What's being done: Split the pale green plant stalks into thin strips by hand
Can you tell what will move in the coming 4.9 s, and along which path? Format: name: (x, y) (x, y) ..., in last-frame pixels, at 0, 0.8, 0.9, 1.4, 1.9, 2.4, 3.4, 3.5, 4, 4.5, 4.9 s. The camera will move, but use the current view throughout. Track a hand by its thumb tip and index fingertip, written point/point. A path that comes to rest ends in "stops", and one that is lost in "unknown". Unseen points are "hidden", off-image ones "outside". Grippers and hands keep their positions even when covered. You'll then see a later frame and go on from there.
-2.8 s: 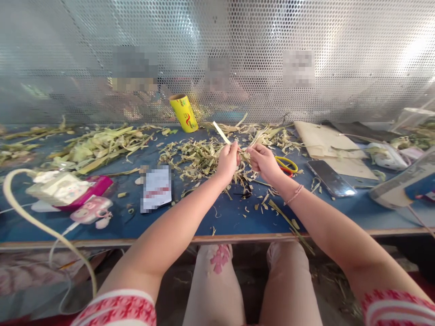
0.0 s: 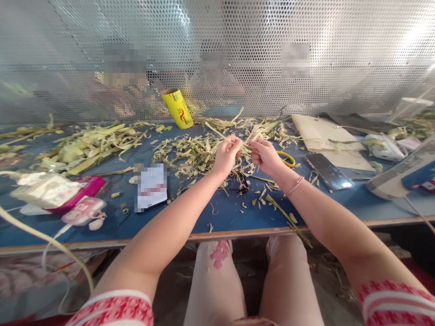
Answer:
pale green plant stalk strip: (246, 143) (248, 151) (248, 151) (237, 148) (242, 144) (246, 142) stops
left hand: (242, 139)/(241, 144) (244, 153)/(239, 153) (244, 154)/(239, 153) (238, 145)/(235, 146) (246, 149)/(244, 147) (246, 149)/(244, 149) (247, 151)/(244, 147) (247, 152)/(246, 147) (246, 142)/(247, 147) (244, 141)/(243, 149) (245, 145)/(244, 152)
right hand: (247, 140)/(257, 146) (250, 143)/(253, 147) (250, 143)/(251, 146) (244, 153)/(236, 152) (244, 148)/(242, 150) (249, 144)/(249, 144) (248, 143)/(243, 144) (250, 142)/(242, 143) (251, 138)/(240, 145) (247, 140)/(244, 146) (251, 145)/(250, 151)

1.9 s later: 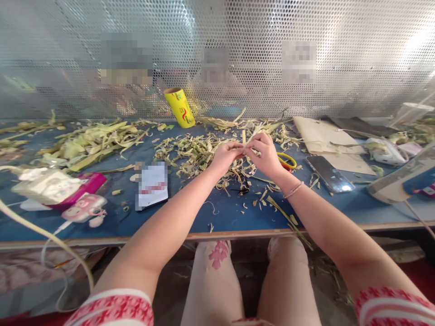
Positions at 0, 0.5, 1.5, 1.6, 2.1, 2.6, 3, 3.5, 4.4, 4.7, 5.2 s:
left hand: (248, 150)/(246, 148) (248, 150)/(246, 150) (248, 152)/(246, 148) (249, 153)/(247, 148) (248, 142)/(249, 148) (246, 142)/(244, 150) (247, 145)/(246, 152) (250, 147)/(250, 152) (245, 144)/(242, 147) (242, 149)/(243, 143) (246, 141)/(247, 143)
right hand: (245, 149)/(243, 150) (250, 145)/(251, 145) (250, 144)/(245, 144) (252, 143)/(245, 143) (254, 139)/(242, 146) (250, 141)/(246, 147) (253, 146)/(252, 152) (250, 141)/(251, 146) (247, 141)/(255, 155) (247, 143)/(254, 154) (253, 139)/(261, 150)

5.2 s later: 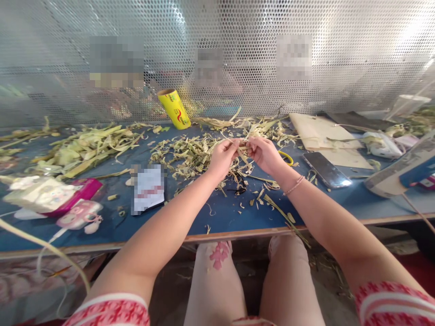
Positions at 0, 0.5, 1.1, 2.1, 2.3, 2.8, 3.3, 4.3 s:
left hand: (241, 140)/(242, 142) (246, 149)/(237, 146) (241, 148)/(242, 142) (240, 141)/(242, 139) (240, 141)/(241, 139) (240, 144)/(240, 141) (243, 148)/(241, 146) (240, 144)/(241, 145)
right hand: (248, 138)/(256, 149) (240, 144)/(247, 152) (247, 140)/(253, 147) (245, 143)/(251, 148) (243, 147)/(248, 150) (246, 143)/(253, 147) (247, 141)/(255, 146) (244, 138)/(250, 147)

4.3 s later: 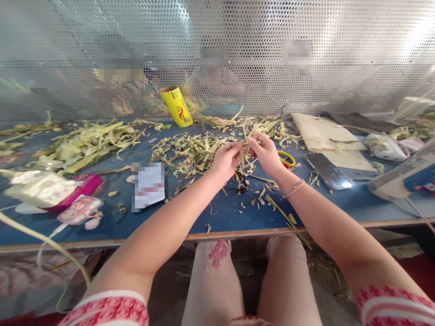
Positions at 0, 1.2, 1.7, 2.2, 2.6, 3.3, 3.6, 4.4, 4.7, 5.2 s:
pale green plant stalk strip: (245, 144) (243, 145) (236, 149) (243, 141) (246, 141) stops
left hand: (243, 143)/(244, 144) (243, 139)/(237, 150) (235, 141)/(234, 147) (231, 136)/(229, 144) (222, 131)/(221, 141) (236, 131)/(241, 146) (246, 138)/(243, 145) (247, 144)/(244, 144) stops
right hand: (246, 137)/(252, 146) (247, 141)/(246, 144) (236, 150)/(239, 154) (243, 137)/(247, 144) (248, 132)/(254, 142) (252, 130)/(257, 138) (246, 139)/(252, 147) stops

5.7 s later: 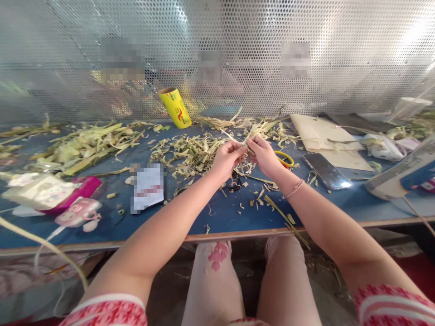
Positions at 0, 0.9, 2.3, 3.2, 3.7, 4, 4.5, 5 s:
pale green plant stalk strip: (245, 145) (244, 142) (245, 142) (247, 142) (247, 139) (246, 139) (249, 137) (248, 142)
left hand: (250, 146)/(242, 149) (242, 138)/(242, 148) (245, 138)/(246, 146) (248, 142)/(252, 150) (215, 143)/(205, 138) (192, 141)/(178, 141) (200, 127)/(201, 128) (250, 142)/(247, 153)

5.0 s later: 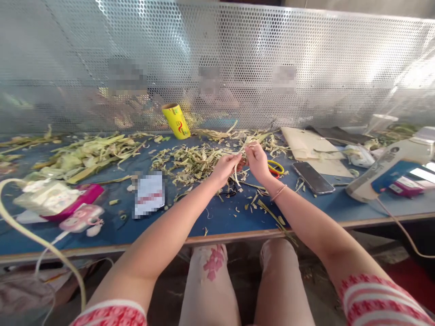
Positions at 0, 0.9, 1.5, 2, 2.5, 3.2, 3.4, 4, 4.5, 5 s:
pale green plant stalk strip: (242, 152) (230, 153) (226, 153) (226, 153) (228, 155) (232, 156) (232, 157) (240, 154) stops
left hand: (244, 152)/(242, 162) (229, 149)/(228, 156) (220, 143)/(219, 153) (221, 143)/(222, 151) (227, 145)/(227, 152) (233, 148)/(232, 155) (234, 148)/(233, 153) (241, 155)/(240, 156) (243, 159)/(241, 156) (244, 160)/(243, 159)
right hand: (246, 148)/(247, 152) (234, 153)/(236, 160) (229, 152)/(230, 160) (230, 153)/(231, 157) (229, 159)/(233, 163) (230, 159)/(235, 162) (230, 158)/(235, 162) (240, 151)/(242, 158) (241, 149)/(243, 155) (243, 148)/(244, 154)

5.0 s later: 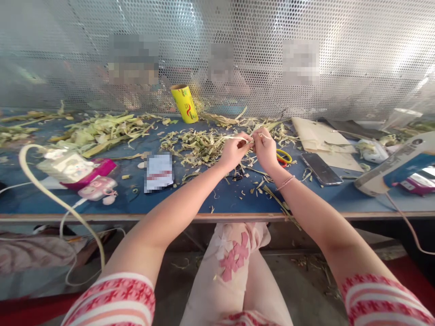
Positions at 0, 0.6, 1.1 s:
left hand: (253, 145)/(251, 144) (248, 135)/(246, 142) (244, 131)/(243, 137)
right hand: (253, 132)/(253, 139) (250, 133)/(253, 138) (247, 141)/(248, 144)

